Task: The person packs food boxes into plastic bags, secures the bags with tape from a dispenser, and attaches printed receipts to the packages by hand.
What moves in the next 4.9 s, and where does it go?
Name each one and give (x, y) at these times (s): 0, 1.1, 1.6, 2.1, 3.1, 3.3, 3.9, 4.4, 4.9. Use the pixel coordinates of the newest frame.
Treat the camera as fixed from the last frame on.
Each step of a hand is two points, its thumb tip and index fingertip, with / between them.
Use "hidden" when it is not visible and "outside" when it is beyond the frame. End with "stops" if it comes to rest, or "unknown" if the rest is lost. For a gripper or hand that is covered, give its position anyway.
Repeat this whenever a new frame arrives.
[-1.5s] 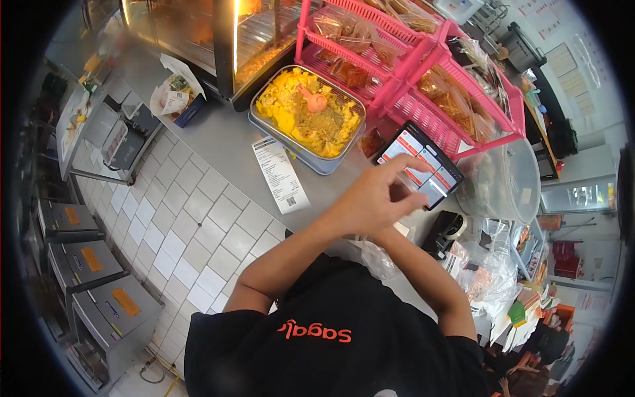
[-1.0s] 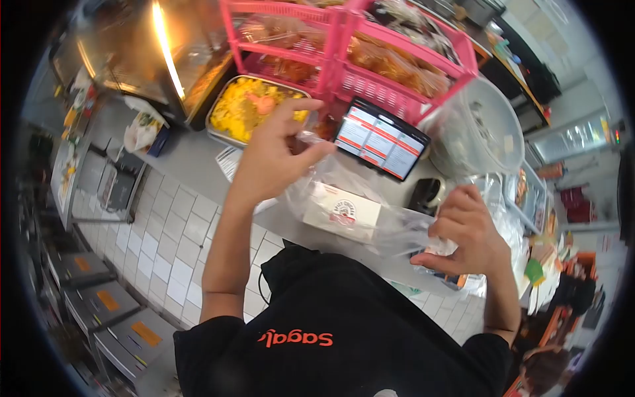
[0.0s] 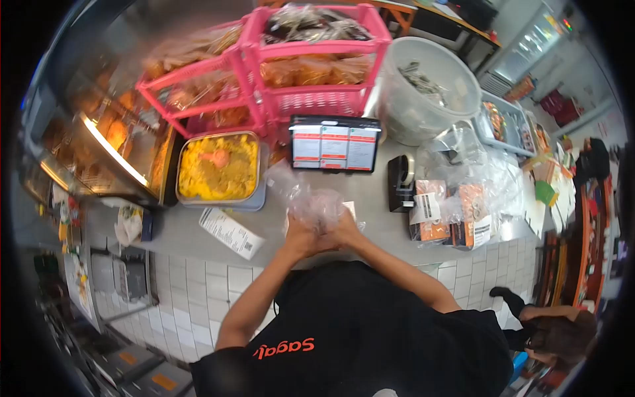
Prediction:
white and red food box: (322, 218) (340, 216) (345, 241) (323, 227) (326, 224) (323, 226) (322, 227) (317, 222) (317, 222)
clear plastic bag: (314, 203) (334, 199) (335, 231) (318, 218) (317, 219) (315, 220) (314, 213) (319, 210) (313, 218)
left hand: (336, 248)/(323, 204) (354, 204)/(359, 206) (327, 230)/(337, 213) (318, 225)/(313, 210) (321, 230)/(312, 216) (319, 230)/(312, 217) (322, 218)/(318, 210) (322, 221)/(312, 219) (320, 224)/(314, 216)
right hand: (318, 216)/(314, 200) (355, 246)/(352, 219) (361, 223)/(342, 212) (464, 120)/(464, 121) (455, 129)/(458, 134) (478, 115)/(478, 120) (403, 195)/(403, 191) (323, 235)/(326, 232) (323, 228)/(326, 225)

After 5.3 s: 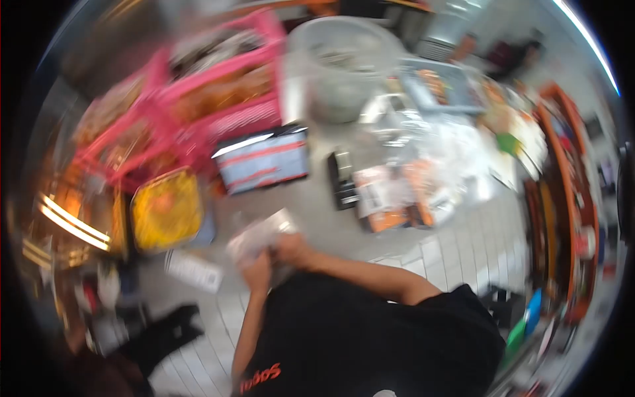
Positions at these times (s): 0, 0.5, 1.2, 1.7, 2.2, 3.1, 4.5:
clear plastic bag: (260, 238) (266, 239) (249, 234) (254, 237) (249, 231) (248, 231) (253, 234)
left hand: (263, 246)/(256, 237) (261, 243)/(249, 233) (261, 232)/(249, 228) (265, 239)/(253, 233) (264, 230)/(259, 227) (262, 229)/(255, 227) (263, 232)/(249, 225)
right hand: (270, 250)/(267, 243) (275, 237)/(280, 230) (273, 238)/(274, 234) (271, 237)/(269, 234) (271, 235)/(273, 234) (272, 239)/(273, 239) (275, 246)/(276, 245)

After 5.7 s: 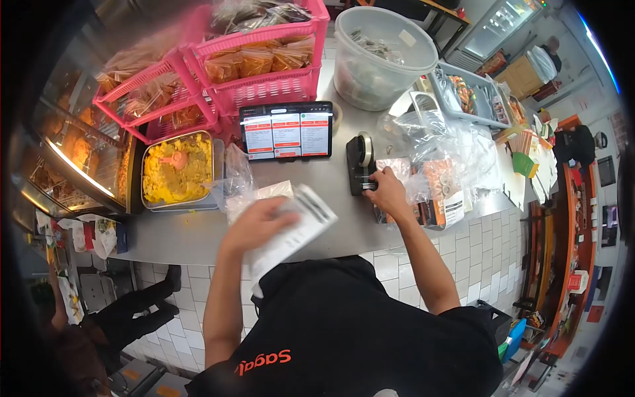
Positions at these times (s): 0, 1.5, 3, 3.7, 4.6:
printed paper receipt: (291, 233) (321, 245) (281, 237) (284, 239) (285, 252)
left hand: (294, 220)/(292, 212) (317, 197)/(317, 196) (247, 222)/(232, 223) (281, 245)/(283, 239) (292, 257)/(302, 257)
right hand: (366, 195)/(373, 179) (367, 258)/(372, 261) (301, 205)/(309, 195) (369, 190)/(367, 197) (307, 295)/(312, 296)

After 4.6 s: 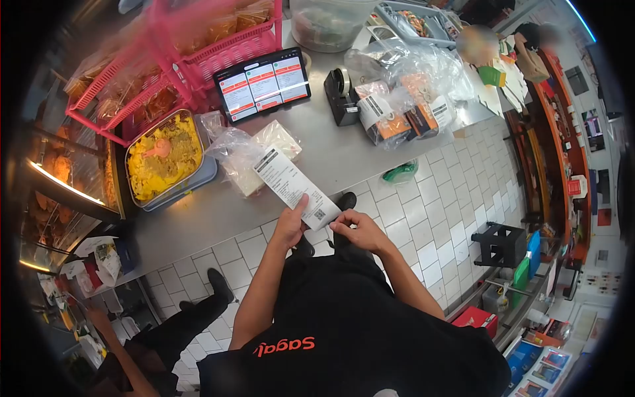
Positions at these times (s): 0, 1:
left hand: (303, 195)/(313, 196) (256, 138)/(252, 136)
right hand: (332, 226)/(337, 228) (325, 215)/(328, 221)

